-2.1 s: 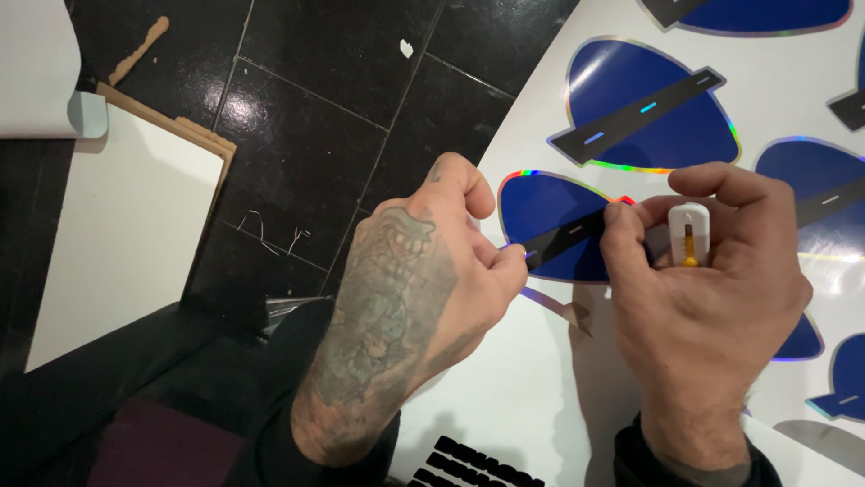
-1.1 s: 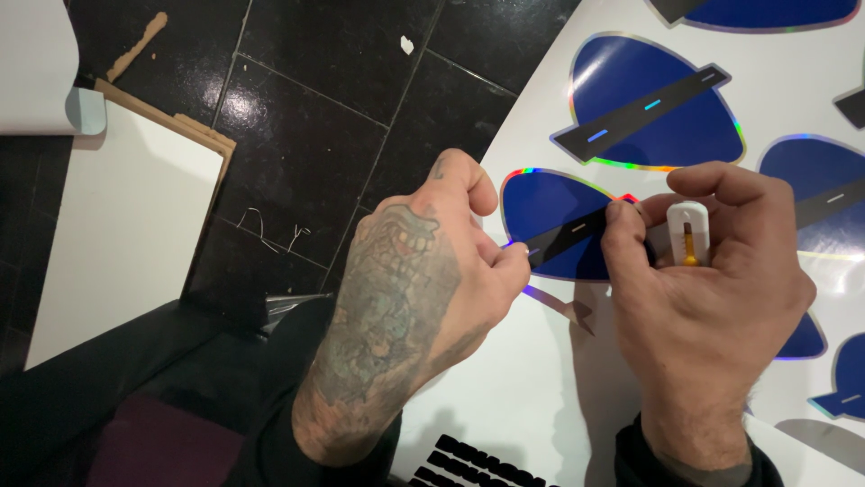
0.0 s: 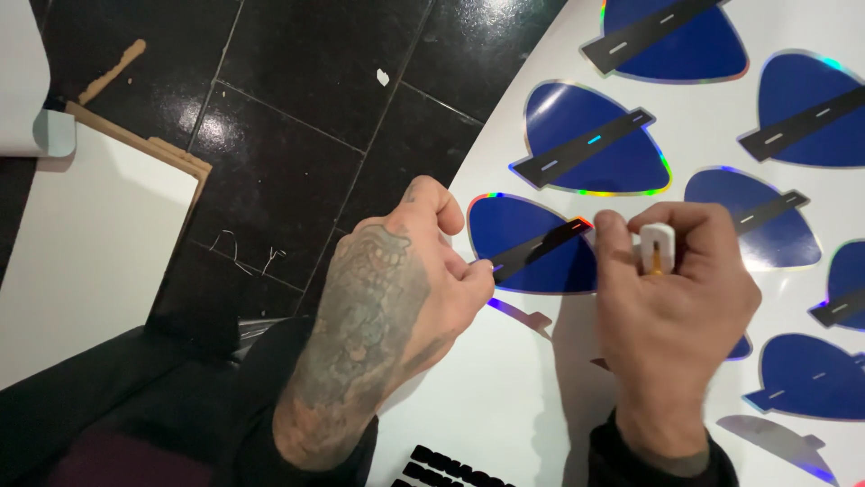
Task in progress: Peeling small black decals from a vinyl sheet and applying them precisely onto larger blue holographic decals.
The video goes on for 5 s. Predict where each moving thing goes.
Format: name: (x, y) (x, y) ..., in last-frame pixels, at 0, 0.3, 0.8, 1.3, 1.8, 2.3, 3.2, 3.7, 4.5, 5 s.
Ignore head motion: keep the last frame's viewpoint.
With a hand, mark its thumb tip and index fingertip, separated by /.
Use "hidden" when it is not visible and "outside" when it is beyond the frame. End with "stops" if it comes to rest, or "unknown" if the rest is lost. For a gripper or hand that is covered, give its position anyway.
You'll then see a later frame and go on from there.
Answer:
white and yellow craft knife: (657, 252) (648, 236) (618, 237) (584, 249) (573, 245) (566, 247) (564, 244) (559, 232) outside outside
black road-shaped decal: (538, 249) (536, 246) (531, 247) (519, 251) (542, 236) (540, 239) (533, 216) stops
white vinyl sheet with black lettering: (520, 419) (520, 419) (520, 419) (520, 419) (520, 419) (520, 419) (520, 419) (520, 419) (559, 399) (600, 437)
left hand: (488, 266)/(458, 228) (482, 267)/(454, 222) (478, 265)/(447, 227) (484, 262)/(450, 215) (493, 257)/(453, 208) (488, 261)/(451, 210) (410, 258)/(382, 241) (456, 347)/(481, 289) outside outside
right hand: (613, 213)/(646, 225) (592, 211)/(640, 225) (571, 215)/(616, 228) (532, 235)/(591, 236) (513, 249)/(580, 235) (510, 255)/(576, 241) (494, 257)/(575, 237) (509, 223)/(570, 223) outside outside

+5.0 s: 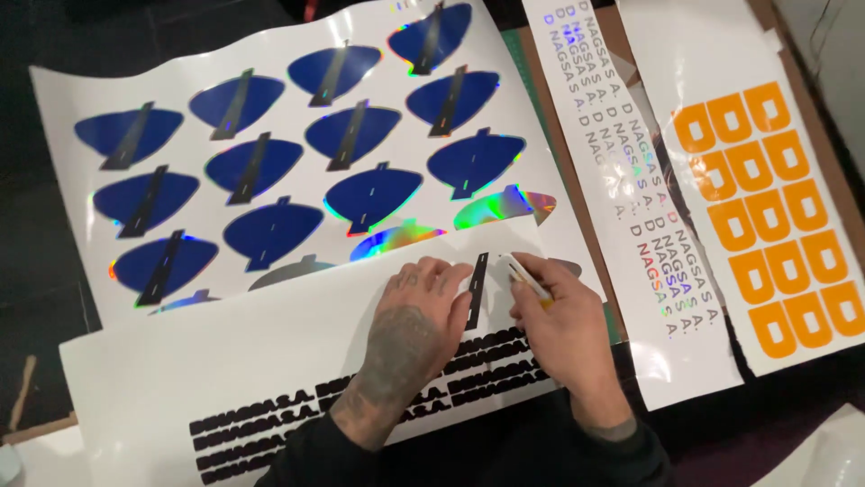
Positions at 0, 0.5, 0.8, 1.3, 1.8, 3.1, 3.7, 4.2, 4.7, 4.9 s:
white and yellow craft knife: (528, 280) (529, 281) (524, 280) (521, 280) (519, 284) (641, 347) hidden hidden hidden hidden
black road-shaped decal: (477, 291) (477, 291) (477, 291) (477, 291) (477, 291) (203, 373) (222, 387) outside outside outside
white vinyl sheet with black lettering: (338, 368) (338, 368) (338, 368) (338, 368) (338, 368) (319, 359) (453, 277) (475, 269) (508, 256) (527, 249)
left hand: (465, 303)/(467, 270) (474, 277)/(473, 248) (474, 274)/(476, 248) (472, 279)/(481, 245) (469, 278)/(485, 247) (226, 402)/(234, 387) (143, 437)/(147, 414) outside outside outside
right hand: (520, 278)/(518, 252) (520, 280)/(521, 260) (517, 278)/(520, 256) (513, 278)/(514, 257) (512, 282)/(511, 261) (583, 347)/(620, 346) (753, 252)/(746, 236) unknown

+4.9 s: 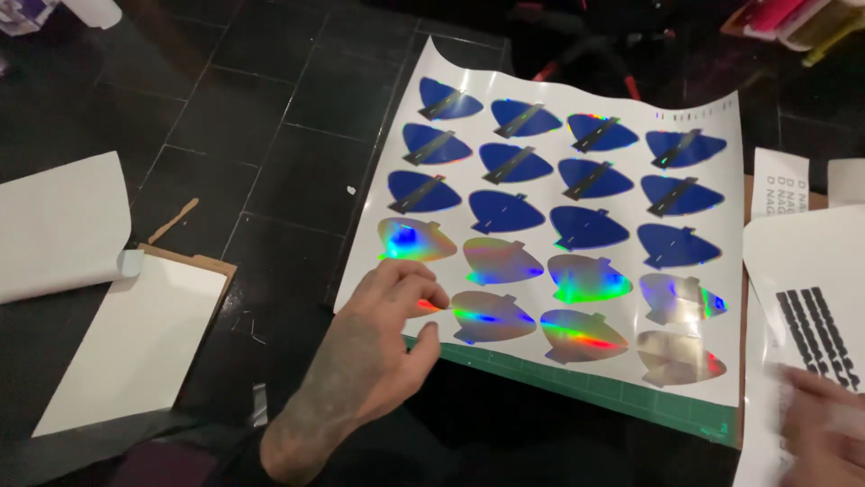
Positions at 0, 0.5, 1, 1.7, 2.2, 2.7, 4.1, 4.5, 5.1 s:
white and yellow craft knife: hidden hidden hidden (564, 250) (573, 245) (581, 245) (566, 240) stops
black road-shaped decal: (447, 312) (479, 296) (511, 288) (516, 245) stops
left hand: (432, 330)/(440, 304) (449, 335)/(460, 288) (461, 292)/(469, 240) (481, 253)/(484, 253) (482, 257)/(481, 258) (481, 248)/(484, 247) (483, 258)/(467, 245) stops
right hand: (735, 398)/(737, 385) (486, 313)/(478, 282) (515, 287)/(522, 276) (519, 250)/(528, 236) (533, 240)/(538, 229) (539, 234)/(549, 227) (531, 227)/(540, 226) stops

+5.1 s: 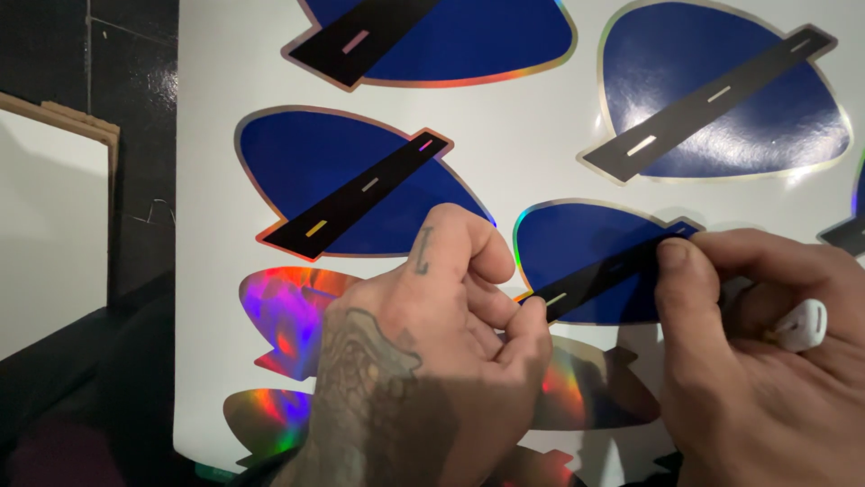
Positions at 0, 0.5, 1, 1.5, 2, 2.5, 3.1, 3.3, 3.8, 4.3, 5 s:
white and yellow craft knife: (799, 326) (803, 330) (788, 327) (778, 322) (781, 322) (769, 319) (772, 318) (771, 315) (750, 311) (755, 316) (839, 328)
black road-shaped decal: (601, 275) (612, 286) (600, 279) (596, 274) (600, 272) (598, 269) (601, 267) (600, 265) (589, 263) (616, 247) (600, 249)
left hand: (531, 312)/(495, 275) (542, 334)/(503, 309) (532, 320)/(494, 292) (526, 309)/(492, 280) (524, 307)/(496, 274) (526, 309)/(495, 278) (530, 309)/(500, 277) (528, 305)/(498, 277) (561, 337)/(593, 266) (583, 371)/(613, 263) (611, 377)/(641, 259)
right hand: (674, 246)/(702, 248) (681, 251)/(697, 255) (676, 248)/(706, 253) (671, 247)/(703, 249) (672, 246)/(706, 247) (668, 238)/(696, 248) (676, 233)/(703, 242) (676, 231)/(702, 241) (651, 240)/(684, 245) (669, 244)/(687, 240) (758, 254)/(751, 241)

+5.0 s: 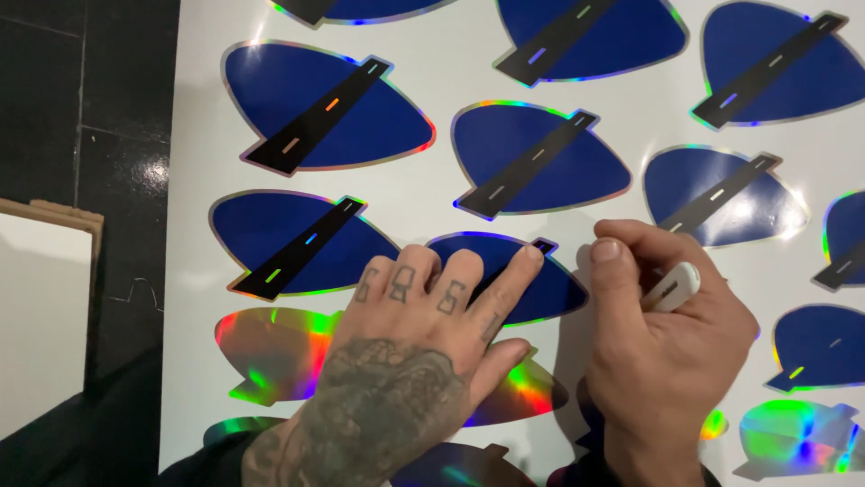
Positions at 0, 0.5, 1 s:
white and yellow craft knife: (672, 288) (646, 284) (601, 286)
left hand: (521, 351)/(527, 252) (501, 343)/(519, 264) (430, 285)/(446, 253)
right hand: (610, 240)/(610, 232) (572, 246)/(605, 252) (522, 263)/(604, 270)

